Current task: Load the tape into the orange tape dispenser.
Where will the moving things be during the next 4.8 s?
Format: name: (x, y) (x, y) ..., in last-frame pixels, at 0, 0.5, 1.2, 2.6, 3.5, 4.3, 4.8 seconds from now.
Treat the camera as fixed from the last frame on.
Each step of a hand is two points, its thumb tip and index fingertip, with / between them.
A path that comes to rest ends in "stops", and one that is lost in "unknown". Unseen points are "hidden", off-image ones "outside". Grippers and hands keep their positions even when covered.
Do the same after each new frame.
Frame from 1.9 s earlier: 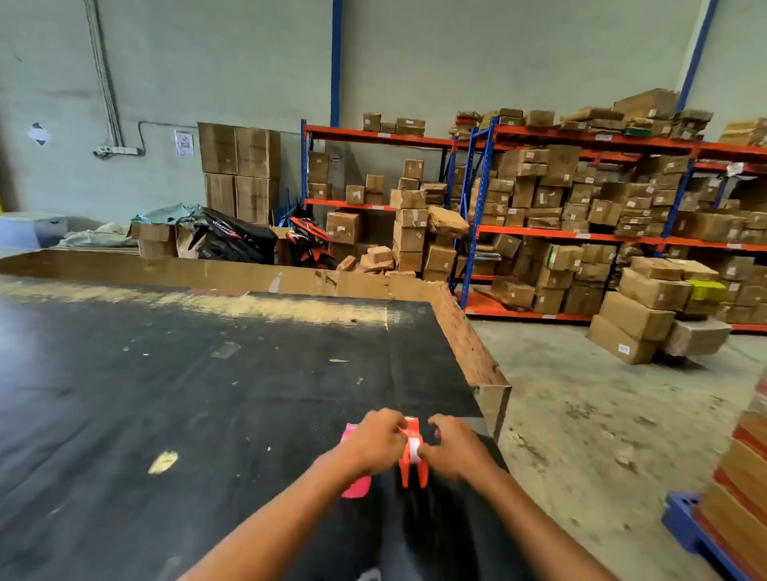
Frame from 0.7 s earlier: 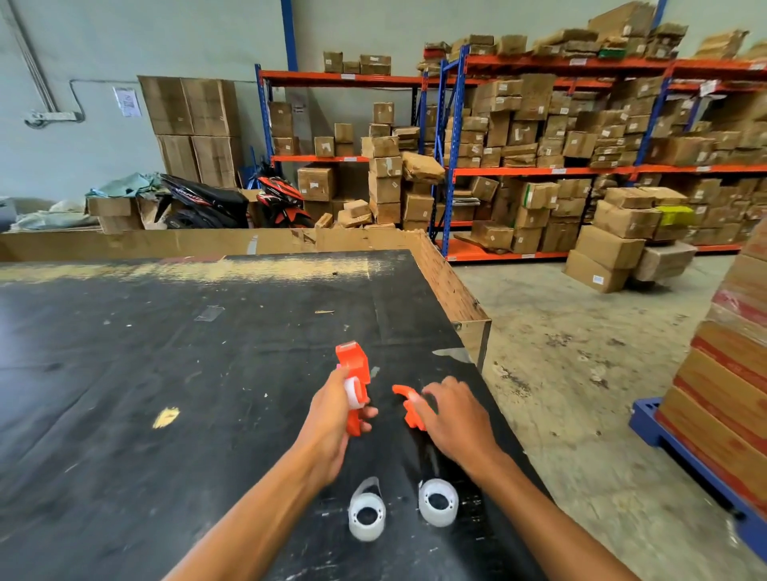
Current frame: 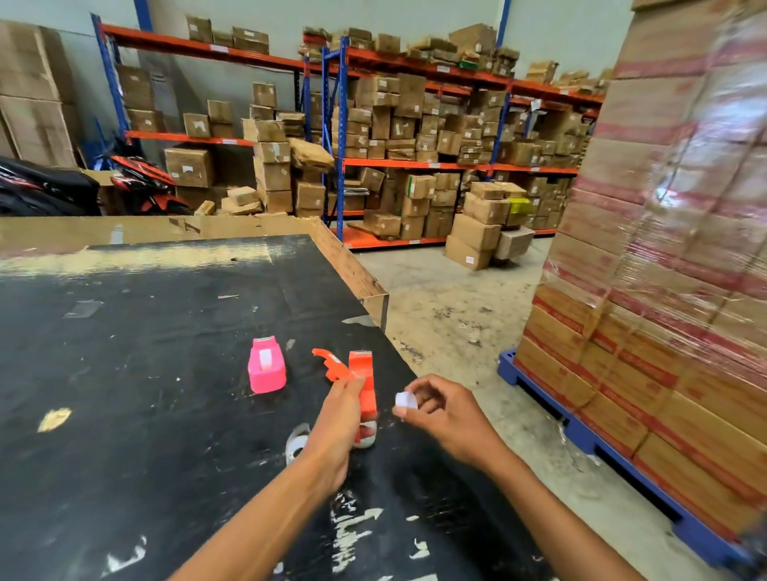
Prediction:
orange tape dispenser: (363, 387) (323, 388) (317, 367) (324, 348) (293, 337) (320, 353) (328, 356)
orange dispenser side cover: (332, 364) (332, 364) (332, 364) (341, 360) (309, 355) (333, 364) (339, 368)
white empty tape core: (406, 401) (408, 415) (410, 431) stops
clear tape roll: (366, 434) (359, 431) (317, 377) (321, 362) (294, 354) (321, 370) (327, 376)
left hand: (362, 376)/(378, 386) (332, 379)/(327, 374) (311, 361)/(322, 370) (312, 339)/(317, 338) (282, 327)/(287, 312) (318, 350)/(308, 316) (330, 364)/(320, 327)
right hand: (395, 412)/(403, 398) (347, 440)/(347, 396) (325, 382)/(324, 349) (331, 355)/(322, 340) (287, 346)/(283, 335) (300, 309)/(301, 315) (312, 323)/(312, 327)

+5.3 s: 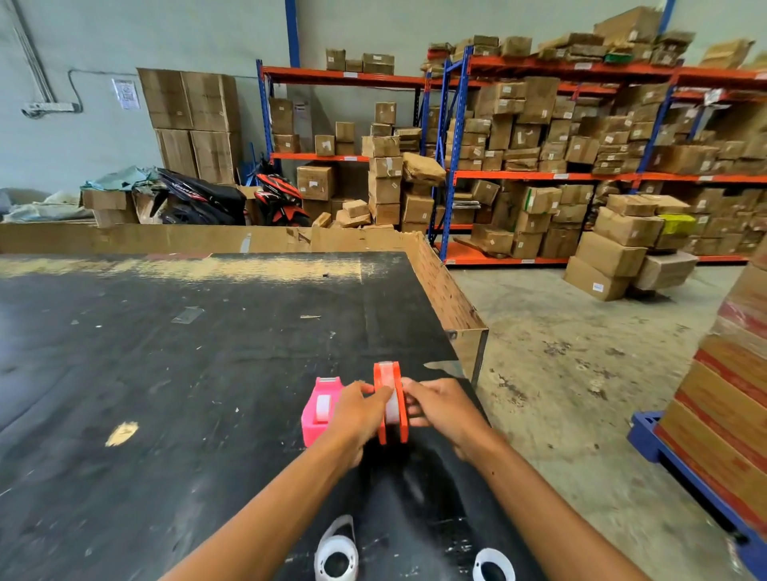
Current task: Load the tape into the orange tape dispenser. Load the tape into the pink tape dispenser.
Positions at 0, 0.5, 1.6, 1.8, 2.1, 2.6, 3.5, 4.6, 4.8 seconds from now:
orange tape dispenser: (389, 401) (383, 403) (373, 405) stops
white empty tape core: (322, 406) (322, 406) (334, 382) (339, 403) (356, 449) (385, 499) (421, 566) stops
clear tape roll: (336, 561) (336, 561) (336, 561) (336, 561) (336, 561) (336, 561) (345, 542) (275, 448) (269, 428)
small clear plastic spindle: hidden hidden (329, 382) (330, 403) (336, 454) (342, 518) (306, 510) (267, 453) (261, 430)
left hand: (389, 388)/(385, 394) (380, 400)/(391, 399) (319, 422)/(321, 406) (321, 388)/(322, 424) (347, 438)/(358, 476) (363, 503)/(372, 520) (300, 501)/(312, 493) (264, 445)/(281, 436) (259, 431)/(273, 414)
right hand: (404, 380)/(391, 399) (396, 390)/(399, 417) (320, 396)/(326, 380) (321, 418)/(321, 387) (339, 465)/(340, 417) (352, 521)/(355, 482) (329, 547)/(342, 507) (271, 469)/(288, 399) (277, 419)/(283, 379)

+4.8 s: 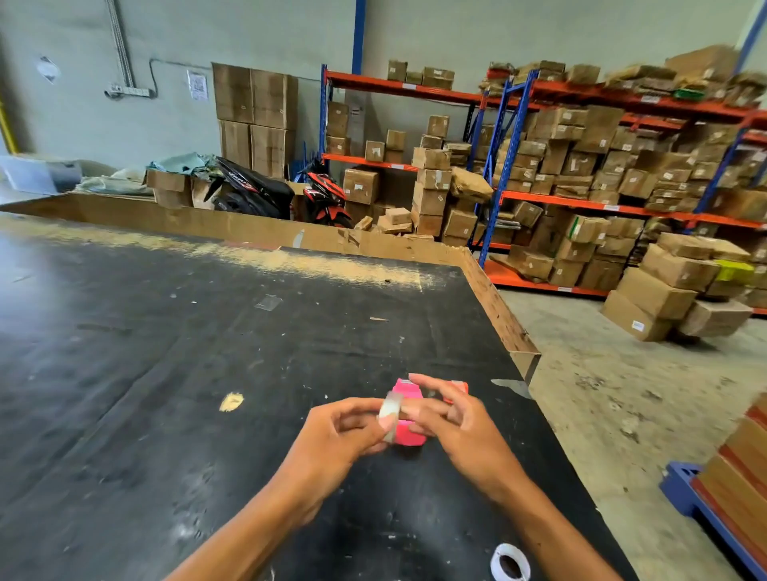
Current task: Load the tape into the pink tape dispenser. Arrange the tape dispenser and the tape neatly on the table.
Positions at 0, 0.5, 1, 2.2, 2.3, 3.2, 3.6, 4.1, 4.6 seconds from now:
white empty tape core: (582, 575) (582, 575) (582, 575) (582, 575) (582, 575) (582, 575) (582, 575) (582, 575) (436, 504)
white empty tape core: (511, 563) (511, 563) (511, 563) (511, 563) (511, 563) (511, 563) (511, 563) (511, 563) (367, 482)
clear tape roll: (389, 417) (421, 380) (414, 405) (411, 404) (411, 404) (408, 406) (417, 405) stops
small clear plastic spindle: (389, 418) (420, 382) hidden hidden hidden hidden hidden hidden hidden
left hand: (395, 419)/(401, 406) (409, 408)/(395, 364) (413, 443)/(406, 400) (420, 420)/(408, 381) (420, 418)/(411, 385) (420, 418)/(411, 391) (427, 421)/(416, 384) (527, 545)/(520, 496) (378, 492)/(386, 457)
right hand: (403, 410)/(404, 376) (415, 372)/(421, 365) (405, 406)/(408, 393) (408, 379)/(405, 373) (409, 378)/(406, 373) (408, 381)/(402, 381) (446, 367)/(443, 370) (547, 521)/(543, 494) (429, 523)/(431, 491)

